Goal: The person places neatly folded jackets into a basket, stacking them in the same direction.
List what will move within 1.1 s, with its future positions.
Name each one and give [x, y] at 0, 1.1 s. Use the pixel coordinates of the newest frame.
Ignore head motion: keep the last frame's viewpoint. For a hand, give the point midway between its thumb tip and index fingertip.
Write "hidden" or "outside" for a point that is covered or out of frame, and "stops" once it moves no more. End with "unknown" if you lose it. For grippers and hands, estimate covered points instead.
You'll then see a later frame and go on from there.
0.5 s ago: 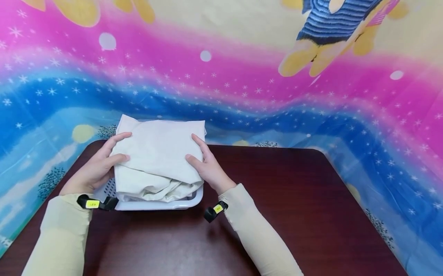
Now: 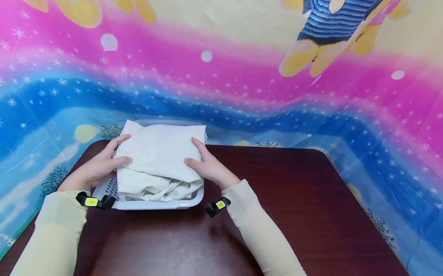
left hand: [132, 145] [136, 166]

